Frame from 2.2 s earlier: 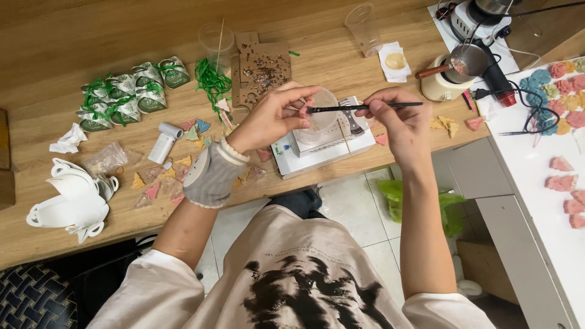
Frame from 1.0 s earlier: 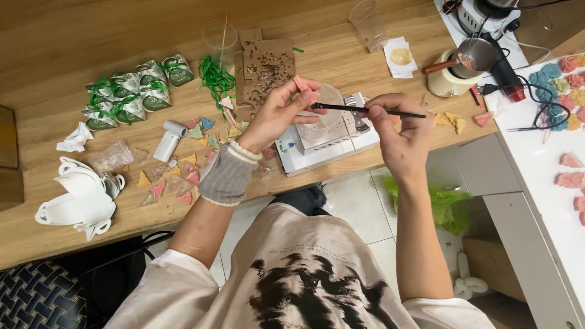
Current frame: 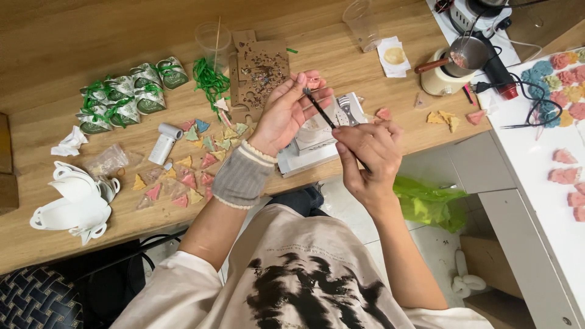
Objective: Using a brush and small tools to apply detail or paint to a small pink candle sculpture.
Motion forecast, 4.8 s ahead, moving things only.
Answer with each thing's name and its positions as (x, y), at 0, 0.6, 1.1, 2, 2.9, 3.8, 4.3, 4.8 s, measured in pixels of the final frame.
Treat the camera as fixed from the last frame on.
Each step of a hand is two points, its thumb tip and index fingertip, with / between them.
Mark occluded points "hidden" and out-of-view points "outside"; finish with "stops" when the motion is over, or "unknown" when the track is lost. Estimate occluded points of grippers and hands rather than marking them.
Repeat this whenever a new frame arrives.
thin black paintbrush: (337, 131) (344, 135) (363, 113) (371, 114) (381, 105) (375, 106) (364, 107) (347, 116)
pink triangular wax piece: (311, 83) (303, 84) (301, 89) (301, 92) (299, 95) (304, 100) (298, 98) (298, 91)
left hand: (299, 77)/(316, 75) (293, 78)/(310, 71) (302, 93)/(312, 78) (295, 91)/(305, 76) (296, 99)/(306, 79) (303, 103)/(313, 93) (296, 97)/(304, 82) (289, 87)/(300, 81)
right hand: (341, 139)/(340, 134) (347, 134)/(345, 132) (374, 112)/(368, 110) (375, 113)/(371, 112) (390, 101)/(381, 101) (381, 102)/(373, 102) (376, 107)/(369, 105) (354, 115)/(353, 111)

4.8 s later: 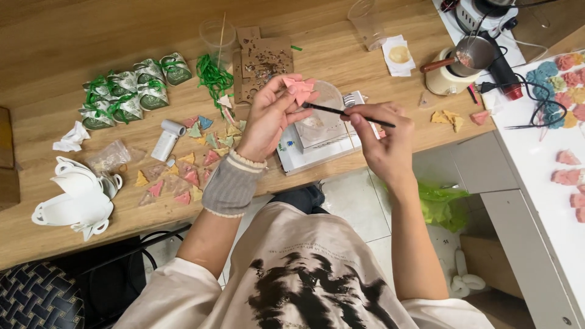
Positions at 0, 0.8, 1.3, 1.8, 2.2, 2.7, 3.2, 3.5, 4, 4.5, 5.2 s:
thin black paintbrush: (349, 114) (397, 112) (404, 116) (410, 119) (455, 121) (483, 145) (427, 132) (446, 149) (484, 128) (486, 136) (427, 123)
pink triangular wax piece: (300, 90) (203, 190) (236, 187) (236, 177) (239, 178) hidden hidden hidden (239, 171) stops
pink wax piece in clear mold: (479, 117) (479, 117) (479, 117) (479, 117) (479, 117) (479, 117) (479, 117) (479, 117) (479, 117) (442, 119) (374, 123)
left hand: (291, 86)/(301, 79) (203, 184)/(208, 184) (237, 185)/(236, 184) (238, 179)/(231, 172) (246, 175)/(243, 171) (241, 172)/(235, 168) (240, 179)/(237, 175) (237, 170)/(234, 164) (361, 168)/(368, 162) (345, 189)/(353, 184) (352, 110)/(371, 107)
right hand: (356, 114)/(355, 110) (412, 112)/(404, 112) (421, 116)/(414, 120) (426, 118)/(417, 122) (468, 118)/(457, 121) (494, 143)/(488, 140) (433, 130)/(428, 130) (463, 131)/(442, 135) (470, 126)/(485, 118) (476, 116)/(487, 108) (402, 120)/(394, 118)

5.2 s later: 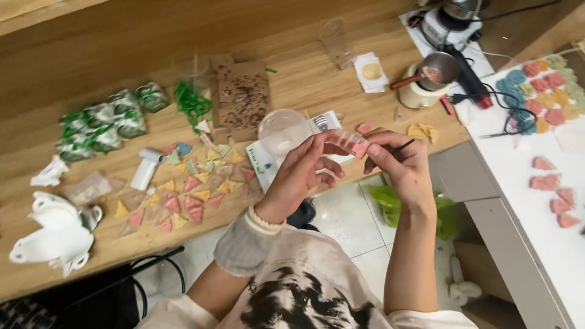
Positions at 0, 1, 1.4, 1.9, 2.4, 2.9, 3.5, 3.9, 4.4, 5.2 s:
thin black paintbrush: (395, 151) (307, 137) (304, 134) (301, 135) (356, 146) (342, 147) (336, 132) (334, 149) (332, 149) (328, 146)
pink wax piece in clear mold: (352, 143) (299, 112) (297, 114) (294, 117) (267, 119) (280, 121) (303, 125) (307, 116) (306, 118) (302, 114)
long wooden skewer: (323, 148) (323, 148) (323, 148) (323, 148) (323, 148) (334, 138) (375, 97) (360, 153) (361, 154) (359, 147)
left hand: (317, 141)/(339, 135) (277, 116)/(295, 109) (277, 115)/(294, 106) (272, 116)/(293, 105) (246, 121)/(262, 105) (256, 124)/(273, 110) (280, 118)/(301, 126) (280, 117)/(299, 118) (285, 127)/(301, 108) (281, 123)/(296, 107)
right hand: (371, 147)/(363, 145) (304, 138)/(297, 113) (302, 136)/(294, 112) (301, 138)/(293, 115) (346, 144)/(350, 146) (338, 153)/(341, 151) (331, 106)/(327, 114) (313, 127)/(313, 122) (319, 129)/(322, 133) (318, 125)/(319, 131)

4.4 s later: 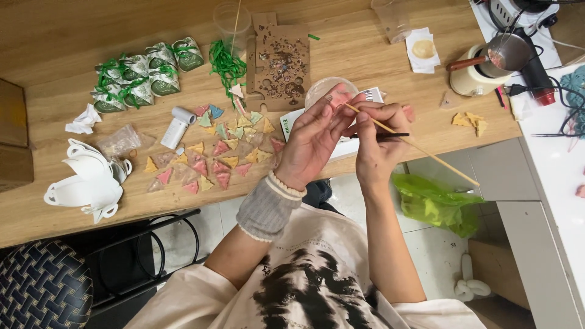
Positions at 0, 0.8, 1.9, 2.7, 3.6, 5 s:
pink wax piece in clear mold: (338, 100) (334, 96) (336, 95) (337, 101) (320, 93) (321, 100)
long wooden skewer: (411, 144) (409, 136) (413, 137) (412, 133) (424, 125) (400, 134)
left hand: (327, 107)/(345, 88) (322, 102)/(339, 86) (324, 102)/(346, 84) (329, 108)/(341, 88) (327, 103)/(320, 76) (329, 113)/(320, 85)
right hand: (365, 113)/(367, 117) (364, 108)/(363, 114) (366, 107)/(366, 114) (357, 106)/(357, 114) (364, 100)/(363, 107) (362, 111)/(364, 118)

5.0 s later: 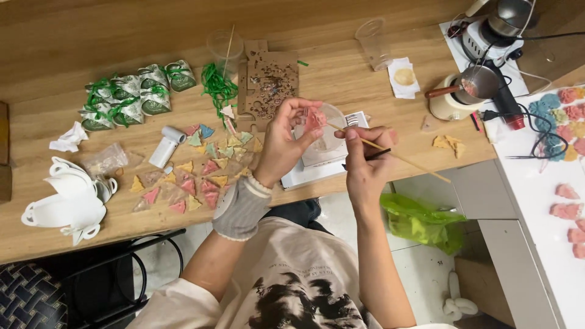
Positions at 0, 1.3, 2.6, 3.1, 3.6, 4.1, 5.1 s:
thin black paintbrush: (368, 157) (364, 160) (355, 160) (366, 157) (364, 145) (378, 143) (411, 137)
long wooden skewer: (388, 153) (381, 160) (376, 164) (388, 163) (379, 149) (388, 135) (347, 148)
left hand: (321, 132)/(313, 105) (325, 131)/(318, 107) (328, 132)/(323, 105) (330, 131)/(323, 104) (332, 135)/(322, 101) (327, 128)/(314, 93) (295, 125)/(312, 125)
right hand: (353, 131)/(354, 137) (352, 133)/(356, 140) (349, 134)/(351, 141) (362, 132)/(362, 140) (345, 126)/(347, 131) (402, 122)/(407, 131) (467, 121)/(402, 120)

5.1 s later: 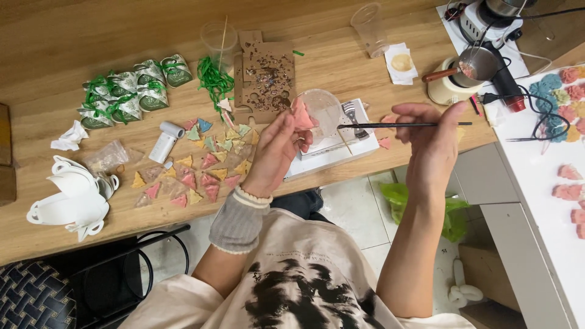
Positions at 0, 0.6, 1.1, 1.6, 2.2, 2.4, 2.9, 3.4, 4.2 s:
thin black paintbrush: (405, 125) (356, 115) (342, 114) (336, 114) (335, 112) (334, 113) (349, 118) stops
pink wax piece in clear mold: (303, 115) (276, 115) (277, 117) (275, 119) (275, 119) (273, 120) (281, 120) (289, 117) (313, 123)
long wooden skewer: (343, 139) hidden hidden hidden (345, 146) (344, 147) (357, 137) (410, 110) (441, 117)
left hand: (290, 118)/(307, 117) (254, 116)/(280, 113) (257, 120)/(278, 112) (255, 122)/(277, 113) (256, 121)/(276, 114) (254, 122)/(274, 115) (267, 123)/(283, 112) (271, 118)/(288, 104) (299, 125)/(311, 100)
right hand: (463, 106)/(398, 108) (352, 133)/(354, 110) (340, 132)/(343, 118) (344, 127)/(346, 120) (342, 128)/(347, 127) (340, 135)/(349, 127) (345, 137)/(346, 139) (399, 143)/(398, 137) (377, 112)/(374, 103)

